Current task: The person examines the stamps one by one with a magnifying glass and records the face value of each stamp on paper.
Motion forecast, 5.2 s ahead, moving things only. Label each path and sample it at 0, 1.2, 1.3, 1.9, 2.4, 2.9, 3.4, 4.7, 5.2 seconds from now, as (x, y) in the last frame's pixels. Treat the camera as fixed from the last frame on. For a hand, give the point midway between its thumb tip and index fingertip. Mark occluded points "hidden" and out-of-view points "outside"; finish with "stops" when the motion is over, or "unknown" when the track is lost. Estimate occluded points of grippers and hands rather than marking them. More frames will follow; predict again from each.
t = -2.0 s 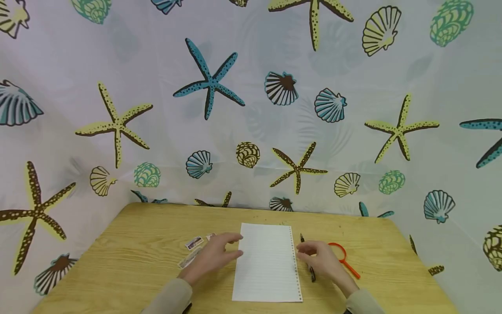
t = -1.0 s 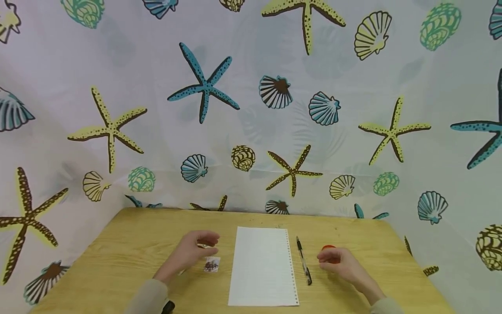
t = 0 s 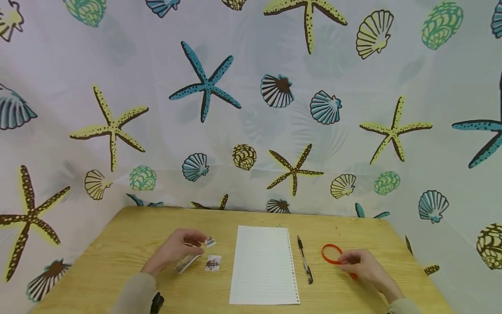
orange magnifying glass: (337, 261) (339, 262) (338, 261) (337, 264) (321, 257) (313, 251) (302, 248) (267, 252) (259, 252)
left hand: (198, 235) (197, 233) (196, 233) (196, 236) (198, 245) (202, 245) (203, 247) stops
right hand: (316, 252) (319, 256) (319, 256) (317, 258) (304, 253) (294, 250) (284, 248) (256, 243) (248, 243)

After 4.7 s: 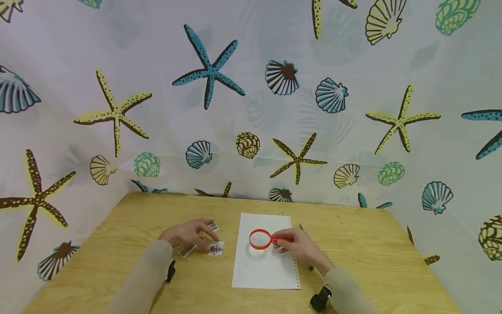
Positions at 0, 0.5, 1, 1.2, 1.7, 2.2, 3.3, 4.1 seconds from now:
orange magnifying glass: (270, 239) (262, 239) (256, 236) (255, 234) (245, 240) (237, 247) (233, 256) (235, 257)
right hand: (259, 232) (250, 231) (245, 229) (243, 228) (236, 235) (230, 241) (226, 248) (228, 249)

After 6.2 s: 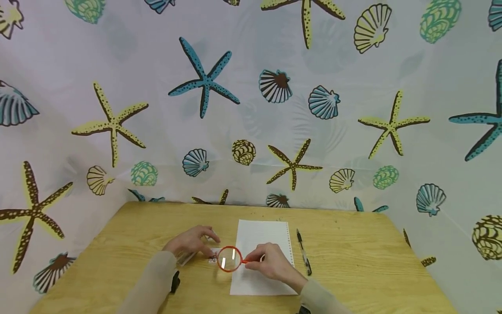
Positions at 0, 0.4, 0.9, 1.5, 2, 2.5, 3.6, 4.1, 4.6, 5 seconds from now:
orange magnifying glass: (240, 261) (254, 256) (270, 251) (289, 247) (308, 246) (320, 248) (327, 250) stops
left hand: (207, 240) (209, 232) (213, 230) (226, 233) (230, 239) (230, 244) stops
right hand: (233, 252) (244, 249) (258, 245) (274, 243) (289, 244) (299, 247) (305, 248) (305, 247) (302, 245) (292, 241)

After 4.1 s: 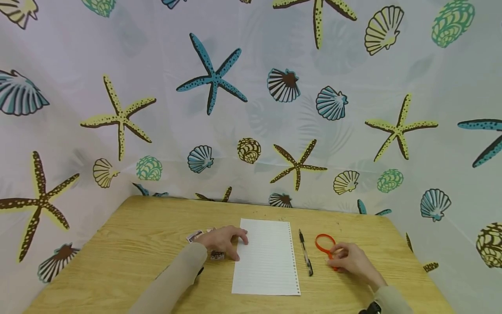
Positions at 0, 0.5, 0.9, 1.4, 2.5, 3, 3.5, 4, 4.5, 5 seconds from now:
black and clear pen: (305, 252) (305, 252) (305, 252) (305, 252) (306, 253) (307, 253) (307, 252) (301, 250) (298, 247) (294, 239)
right hand: (307, 247) (305, 245) (295, 241) (282, 238) (280, 240) (281, 240) (282, 238) (281, 236) (273, 239) (265, 228)

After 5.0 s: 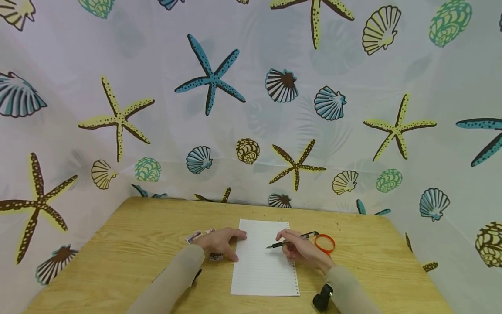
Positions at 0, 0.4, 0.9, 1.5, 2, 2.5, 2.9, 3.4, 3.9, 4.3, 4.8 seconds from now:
black and clear pen: (292, 240) (283, 237) (279, 233) (273, 233) (265, 235) stops
right hand: (264, 228) (252, 228) (246, 229) (241, 231) (236, 235) stops

